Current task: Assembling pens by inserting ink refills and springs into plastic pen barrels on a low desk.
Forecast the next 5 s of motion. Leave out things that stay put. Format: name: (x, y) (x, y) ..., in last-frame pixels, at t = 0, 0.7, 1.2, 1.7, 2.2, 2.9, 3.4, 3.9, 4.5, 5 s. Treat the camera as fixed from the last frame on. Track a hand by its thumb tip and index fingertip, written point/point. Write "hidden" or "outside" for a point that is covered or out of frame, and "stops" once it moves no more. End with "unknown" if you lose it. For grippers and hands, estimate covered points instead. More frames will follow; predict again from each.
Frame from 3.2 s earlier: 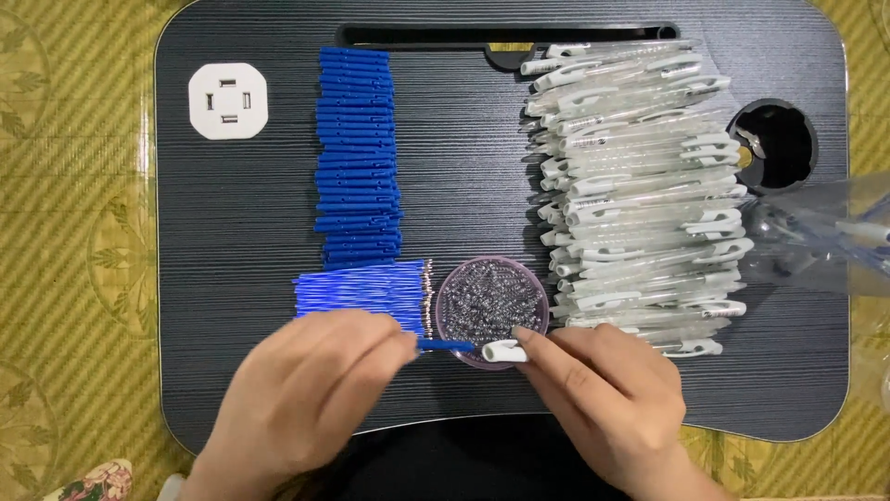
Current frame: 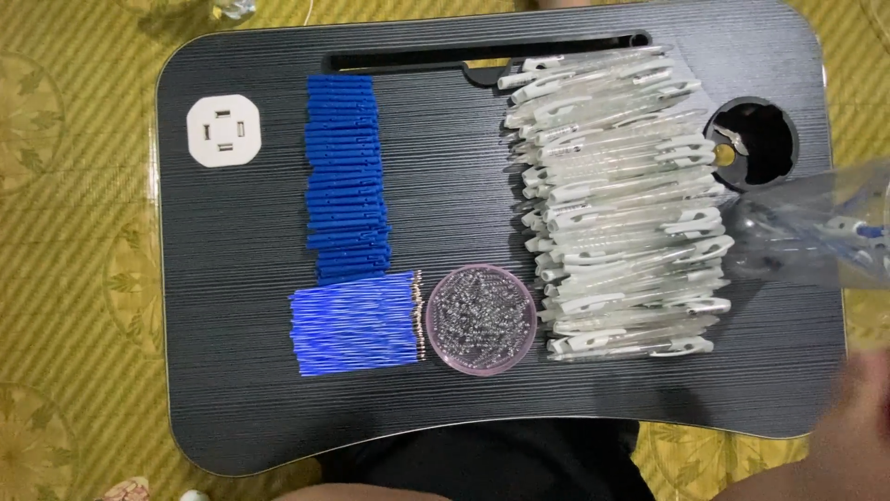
clear pen barrel with white clip: (633, 349) (633, 349) (639, 356) (640, 362) (764, 412) (628, 355) (586, 359) (551, 381) (685, 388) (589, 324)
small metal spring: hidden hidden hidden hidden (489, 345) (501, 365) (472, 376) hidden hidden hidden
left hand: outside (465, 390)/(466, 379) (490, 337)/(489, 327) (487, 341)/(483, 329) (488, 353)/(481, 345) (494, 367)/(488, 362) (479, 393)/(459, 377) (459, 408)/(441, 359) (317, 301)/(314, 291) (305, 317)/(295, 300)
right hand: (820, 338)/(829, 345) (631, 383)/(629, 367) (624, 381)/(618, 356) (629, 379)/(616, 356) (778, 400)/(771, 419) (673, 342)/(662, 340) (626, 353)/(605, 345) (610, 377)/(585, 368) (695, 328)/(676, 340) (637, 332)/(617, 317)

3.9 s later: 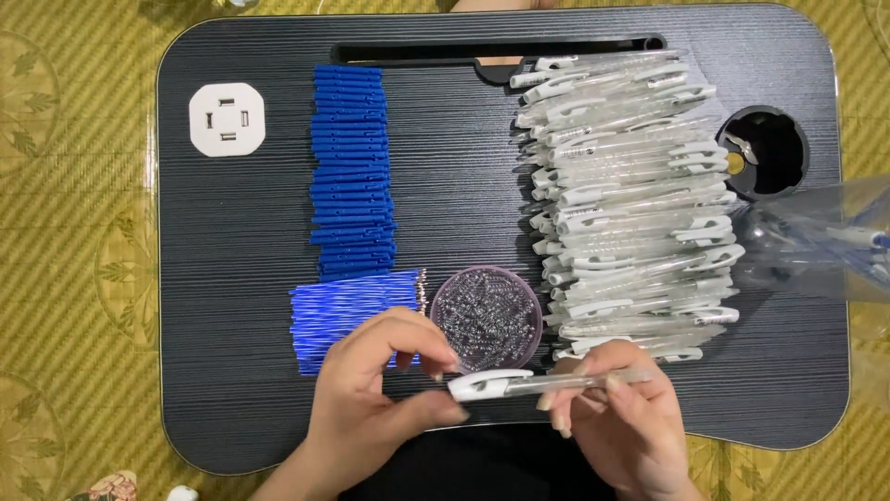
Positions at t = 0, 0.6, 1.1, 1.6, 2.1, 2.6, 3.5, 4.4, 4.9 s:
clear pen barrel with white clip: (552, 383) (686, 392) (591, 325) (576, 342) (550, 362) (612, 353) (552, 341) (511, 406) (835, 410)
blue ink refill: hidden (365, 284) (376, 296) (408, 332) (426, 375) (476, 363) (567, 342) (521, 410) hidden
blue plastic pen plunger: hidden hidden hidden hidden hidden (346, 248) (413, 326) (440, 380) hidden
left hand: (462, 410)/(444, 360) (314, 297)/(312, 286) (303, 313)/(293, 295) (334, 331)/(322, 316) (380, 416)/(364, 324) (320, 260)/(305, 239) (373, 331)/(362, 320) (419, 377)/(411, 372) (439, 425)/(445, 371)
right hand: (613, 380)/(588, 370) (698, 332)/(679, 344) (640, 335)/(621, 320) (623, 351)/(603, 335) (609, 354)/(581, 358) (642, 337)/(626, 334) (605, 352)/(583, 337) (535, 426)/(548, 396) (869, 492)/(838, 487)

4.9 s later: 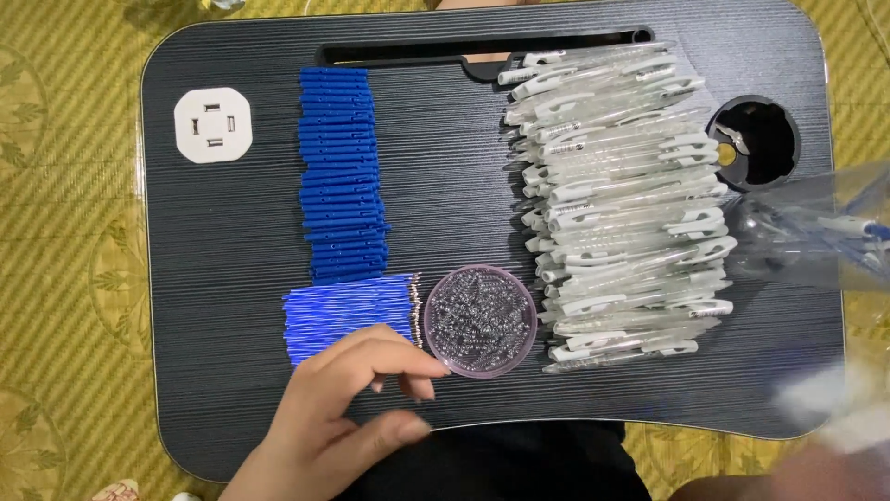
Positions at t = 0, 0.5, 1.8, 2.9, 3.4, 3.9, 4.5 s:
clear pen barrel with white clip: (620, 358) (620, 358) (671, 388) (644, 368) (661, 351) (718, 381) (703, 377)
blue ink refill: hidden hidden hidden hidden (355, 286) (326, 301) (472, 347)
left hand: (432, 429)/(437, 374) (424, 390)/(433, 368) (480, 366)/(489, 347) (352, 320)/(350, 314) (292, 297)/(290, 290) (260, 301)/(259, 295) (446, 357)/(436, 345)
right hand: (864, 485)/(834, 481) (788, 387)/(790, 370) (670, 396)/(685, 382) (665, 351)/(658, 345) (685, 346)/(680, 335) (732, 375)/(739, 369) (704, 380)/(709, 371)

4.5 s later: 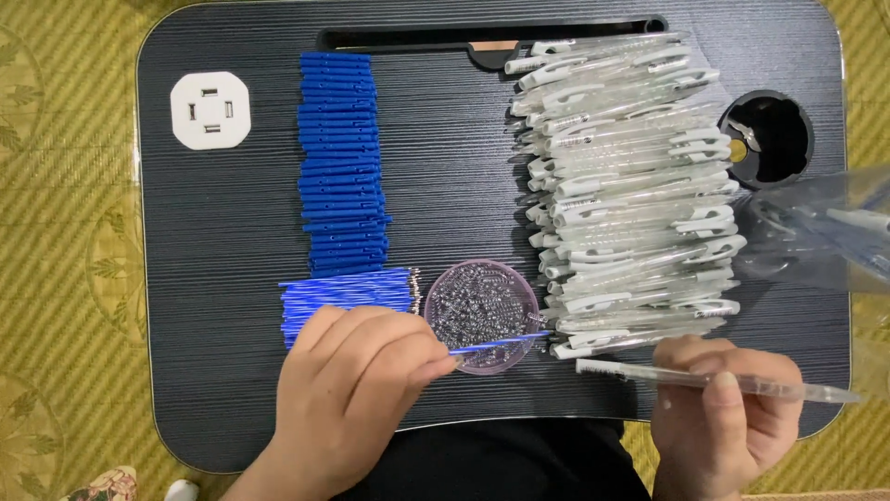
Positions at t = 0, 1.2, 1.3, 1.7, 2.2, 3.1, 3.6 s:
clear pen barrel with white clip: (718, 381) (710, 377) (708, 376) (695, 356) (681, 363) (555, 392) (544, 401)
blue ink refill: (480, 347) (467, 322) (466, 319) (448, 316) (440, 317) (438, 319) (428, 319)
left hand: (452, 356)/(443, 344) (453, 325)/(442, 325) (449, 319)/(442, 319) (378, 311)/(372, 307) (396, 319)/(385, 318) (379, 321)/(371, 318) (368, 321)/(359, 316)
right hand: (716, 383)/(721, 373) (706, 378)/(707, 373) (706, 378)/(707, 373) (706, 354)/(704, 351) (679, 366)/(690, 354) (541, 369)/(543, 341) (539, 380)/(530, 347)

